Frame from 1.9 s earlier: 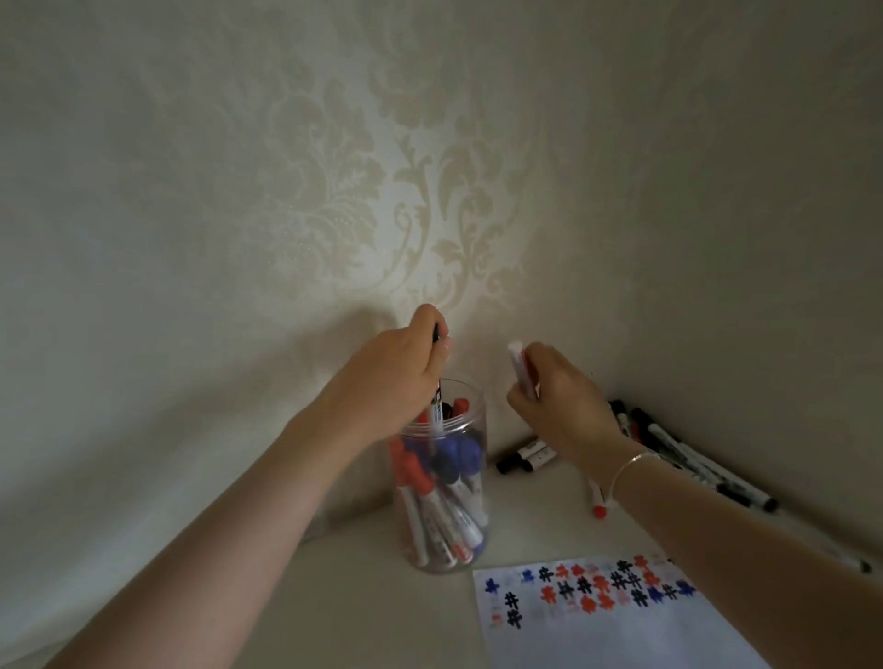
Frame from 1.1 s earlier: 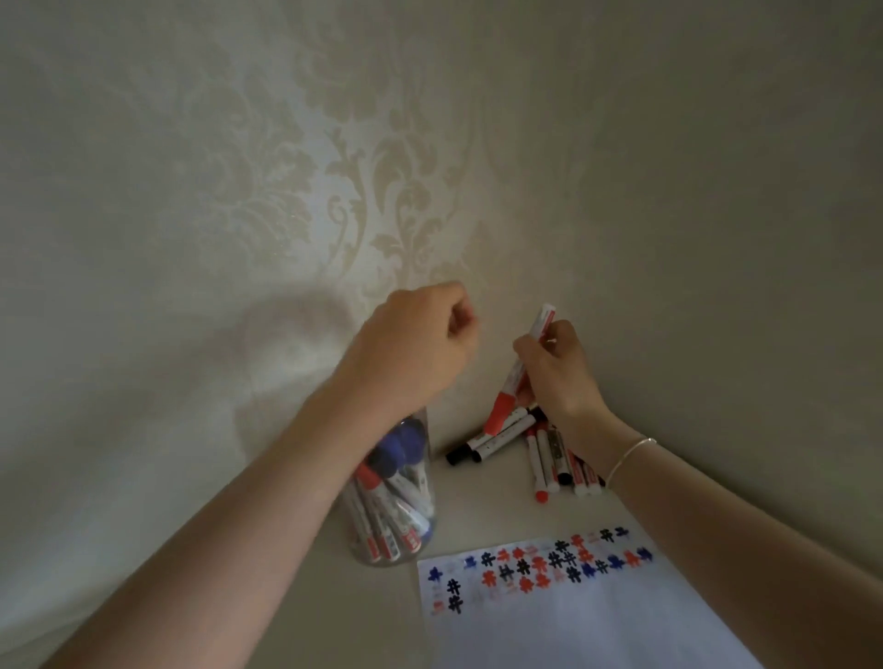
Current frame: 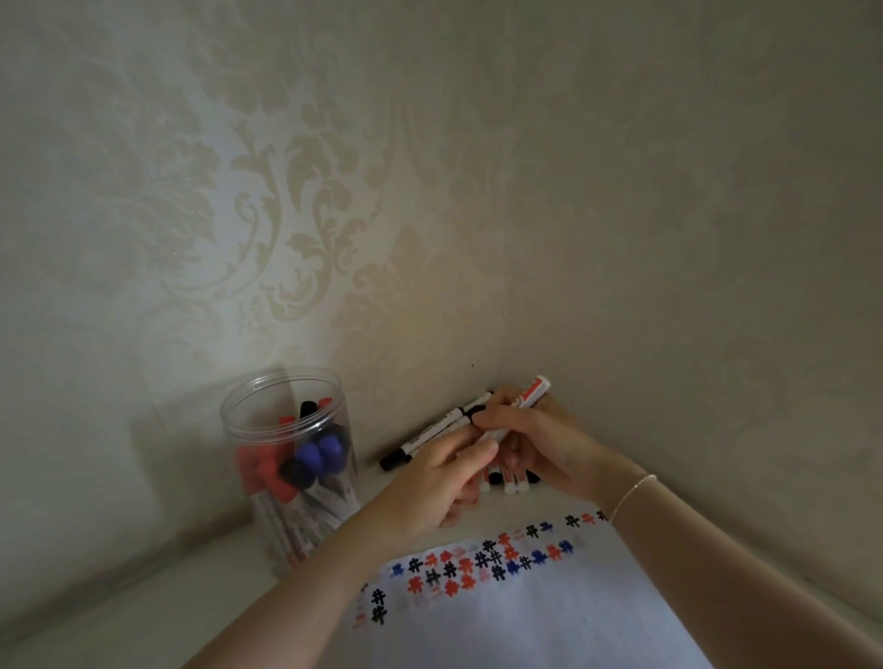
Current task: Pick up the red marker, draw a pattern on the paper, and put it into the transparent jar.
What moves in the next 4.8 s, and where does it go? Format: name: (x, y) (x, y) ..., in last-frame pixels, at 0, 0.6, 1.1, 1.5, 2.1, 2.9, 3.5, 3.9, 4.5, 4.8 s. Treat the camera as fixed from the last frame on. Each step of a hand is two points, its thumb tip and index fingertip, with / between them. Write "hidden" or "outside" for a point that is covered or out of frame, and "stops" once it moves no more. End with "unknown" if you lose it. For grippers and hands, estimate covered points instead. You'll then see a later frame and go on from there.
red marker: (510, 414) (549, 413) (586, 418) (633, 473) (623, 476) (624, 478) (656, 472) (619, 474) (562, 483) (567, 498)
red marker cap: hidden hidden (430, 482) (430, 482) (430, 482) (430, 482) (442, 485) (448, 487) (493, 486) (508, 506)
left hand: (503, 440)/(512, 464) (465, 467)/(485, 453) (497, 508)/(512, 461) (564, 594)/(542, 496) (562, 593)/(548, 500) (562, 593)/(548, 499) (472, 482)/(474, 470) (450, 492)/(438, 476) (497, 495)/(497, 476) (520, 510)/(530, 491)
right hand: (469, 417)/(492, 430) (516, 406)/(537, 422) (552, 402)/(557, 412) (580, 465)/(593, 485) (590, 479)/(609, 492) (586, 481)/(606, 494) (597, 454)/(623, 481) (602, 457)/(597, 452) (595, 467)/(569, 476) (575, 467)/(569, 488)

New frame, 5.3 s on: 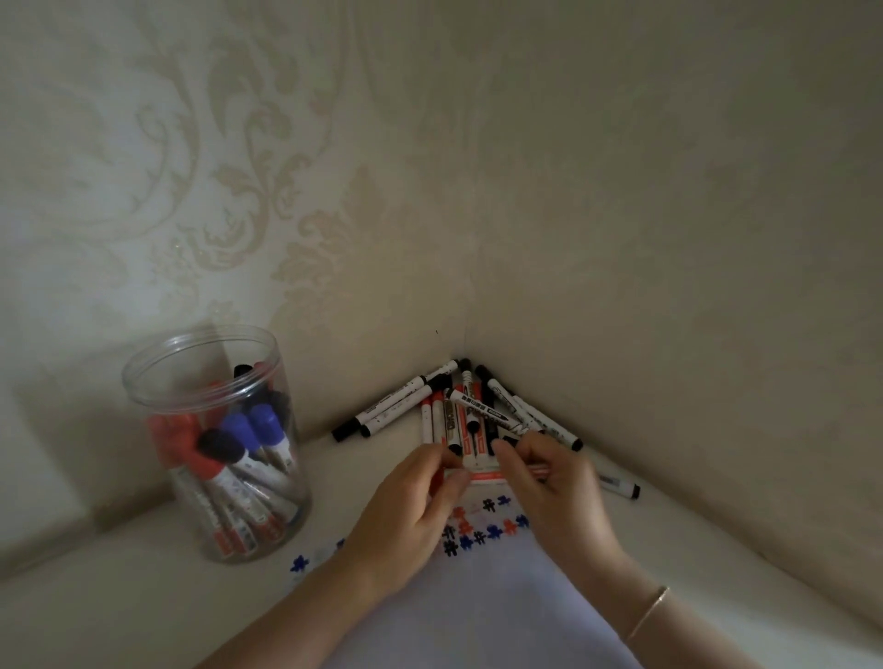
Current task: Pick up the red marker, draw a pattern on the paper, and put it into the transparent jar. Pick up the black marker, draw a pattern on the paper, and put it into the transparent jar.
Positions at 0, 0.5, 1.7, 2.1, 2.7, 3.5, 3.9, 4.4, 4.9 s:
red marker: (499, 475) (269, 202) hidden (222, 461) stops
red marker cap: (444, 477) (149, 116) hidden hidden hidden hidden hidden hidden hidden
black marker: (404, 406) (404, 406) (392, 334) (461, 362) (555, 388) (610, 447) stops
black marker cap: (440, 383) hidden (364, 382) hidden hidden (369, 470) stops
left hand: (469, 473)/(471, 474) (220, 134)/(150, 98) (312, 260)/(314, 269) (456, 391)/(464, 396) (399, 469)/(425, 426) (569, 564)/(554, 471) stops
right hand: (496, 444)/(519, 486) (362, 260)/(350, 307) (395, 294)/(396, 304) (407, 360)/(434, 370) (532, 358)/(538, 381) (572, 452)/(597, 469) (566, 451)/(589, 466) stops

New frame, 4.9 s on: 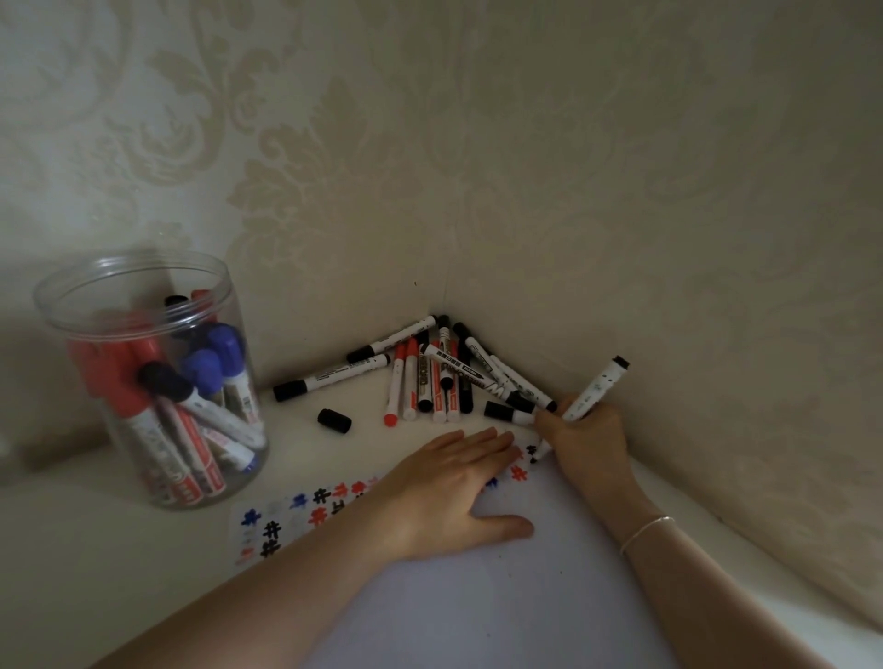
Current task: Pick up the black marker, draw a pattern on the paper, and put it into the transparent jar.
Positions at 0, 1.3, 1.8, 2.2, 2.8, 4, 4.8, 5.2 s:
black marker: (579, 408) (591, 408) (571, 419) (543, 426) (512, 429) (431, 319) (192, 248) (201, 250)
black marker cap: (334, 421) hidden (484, 442) (480, 448) (453, 433) (417, 315) (143, 164) (165, 169)
left hand: (535, 522)/(525, 431) (403, 405)/(399, 398) (503, 450)/(504, 438) (508, 452)/(507, 436) (497, 428)/(485, 445) (451, 335)/(432, 327) (186, 168)/(148, 190) (208, 170)/(180, 194)
right hand: (537, 414)/(560, 432) (542, 384)/(534, 414) (542, 395)/(548, 420) (512, 420)/(529, 429) (529, 390)/(518, 420) (539, 425)/(532, 397) (540, 442)/(525, 418) (538, 438)/(522, 417)

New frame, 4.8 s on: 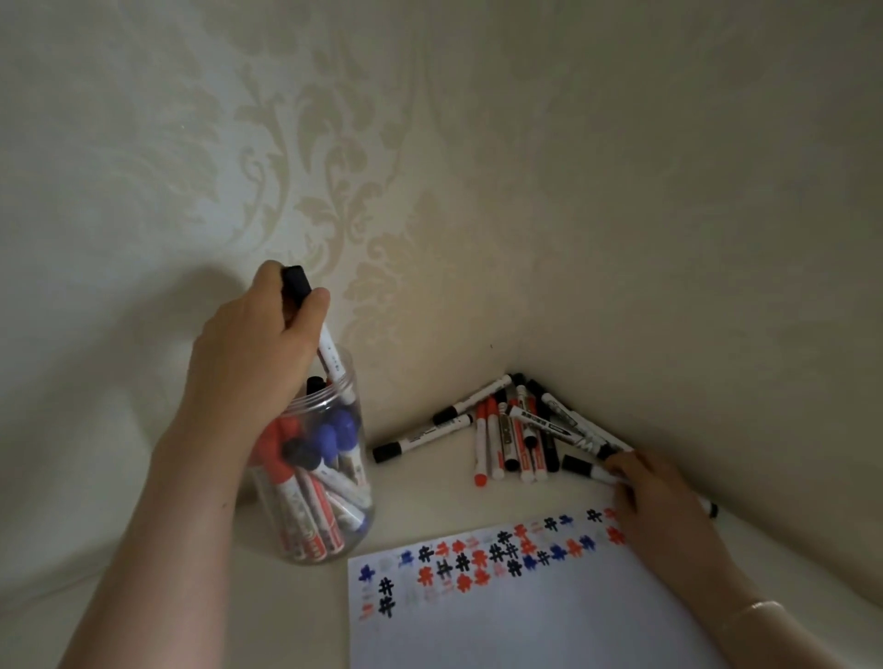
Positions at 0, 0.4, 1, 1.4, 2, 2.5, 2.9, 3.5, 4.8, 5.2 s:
black marker: (614, 477) (614, 477) (599, 465) (574, 462) (487, 375) (542, 334) (592, 345) (708, 459) (698, 467) (697, 466)
black marker cap: (577, 465) (577, 465) (562, 447) (533, 447) (445, 331) hidden hidden hidden (539, 496) (539, 496)
left hand: (323, 283)/(295, 301) (340, 284)/(317, 301) (335, 290)/(303, 276) (316, 290)/(286, 290) (359, 273)/(366, 264) (510, 370)/(501, 399) (548, 386)/(565, 401) (536, 512)/(554, 488) (658, 610)/(665, 534) (658, 612)/(665, 534)
right hand: (630, 501)/(611, 475) (628, 496)/(608, 475) (608, 488)/(588, 452) (589, 487)/(556, 435) (498, 369)/(458, 353) (486, 318)/(501, 369) (537, 349)/(530, 385) (631, 448)/(661, 467) (650, 468)/(680, 488) (650, 469)/(676, 490)

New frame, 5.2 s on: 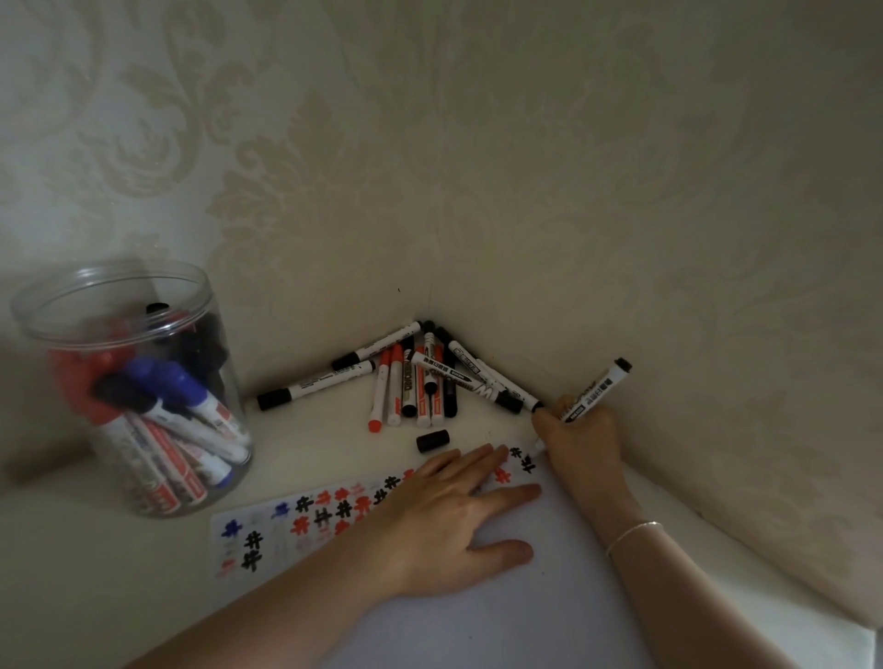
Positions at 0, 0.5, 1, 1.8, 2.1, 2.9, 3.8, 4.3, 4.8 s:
black marker: (581, 408) (592, 415) (573, 401) (542, 421) (522, 423) (476, 437) (97, 228) (158, 313) (160, 324)
black marker cap: (433, 441) (433, 441) (434, 440) (447, 433) (451, 436) (412, 435) (24, 112) (146, 272) (150, 290)
black marker: (316, 385) (316, 385) (316, 385) (316, 385) (316, 385) (316, 385) (298, 392) (302, 320) (285, 247)
black marker cap: (273, 399) (273, 399) (273, 399) (273, 399) (273, 399) (273, 399) (276, 399) (270, 292) (247, 250)
left hand: (532, 544)/(548, 472) (396, 414)/(425, 402) (451, 429)/(454, 403) (448, 436)/(461, 414) (463, 441)/(474, 421) (447, 407)/(438, 450) (69, 127)/(54, 75) (169, 283)/(145, 260) (286, 240)/(286, 215)
right hand: (543, 414)/(563, 432) (538, 385)/(543, 399) (537, 380)/(538, 385) (535, 394)/(546, 418) (512, 398)/(522, 418) (506, 389)/(516, 435) (306, 373)/(291, 359) (283, 316)/(273, 295) (306, 245)/(311, 256)

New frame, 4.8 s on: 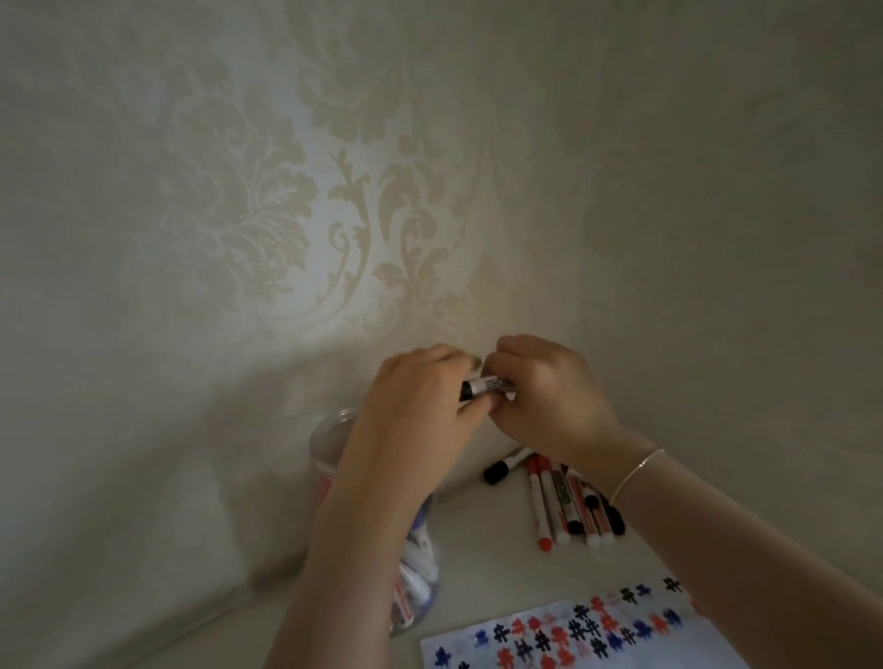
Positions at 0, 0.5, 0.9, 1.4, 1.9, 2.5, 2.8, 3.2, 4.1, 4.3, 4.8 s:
black marker: (493, 386) (568, 368) (679, 419) (624, 514) (535, 599) (508, 629) (502, 639) (507, 633) (526, 584) (502, 579) (512, 516)
black marker cap: (465, 392) (515, 412) hidden hidden hidden (500, 595) (500, 595) (500, 595) (509, 577) (468, 605) (420, 599)
left hand: (498, 382)/(487, 358) (563, 387)/(585, 384) (542, 432)/(550, 421) (522, 563)/(528, 515) outside/(491, 614) outside/(504, 654) outside/(499, 667) outside/(505, 649) outside/(480, 595) (467, 660)/(453, 577) (429, 615)/(413, 608)
right hand: (500, 380)/(502, 388) (517, 351)/(560, 378) (626, 386)/(643, 404) (581, 481)/(588, 500) (495, 594)/(509, 610) (466, 623)/(492, 659) (459, 652)/outside (463, 642)/outside (521, 579)/(495, 562) (484, 613)/(468, 602) (484, 472)/(475, 526)

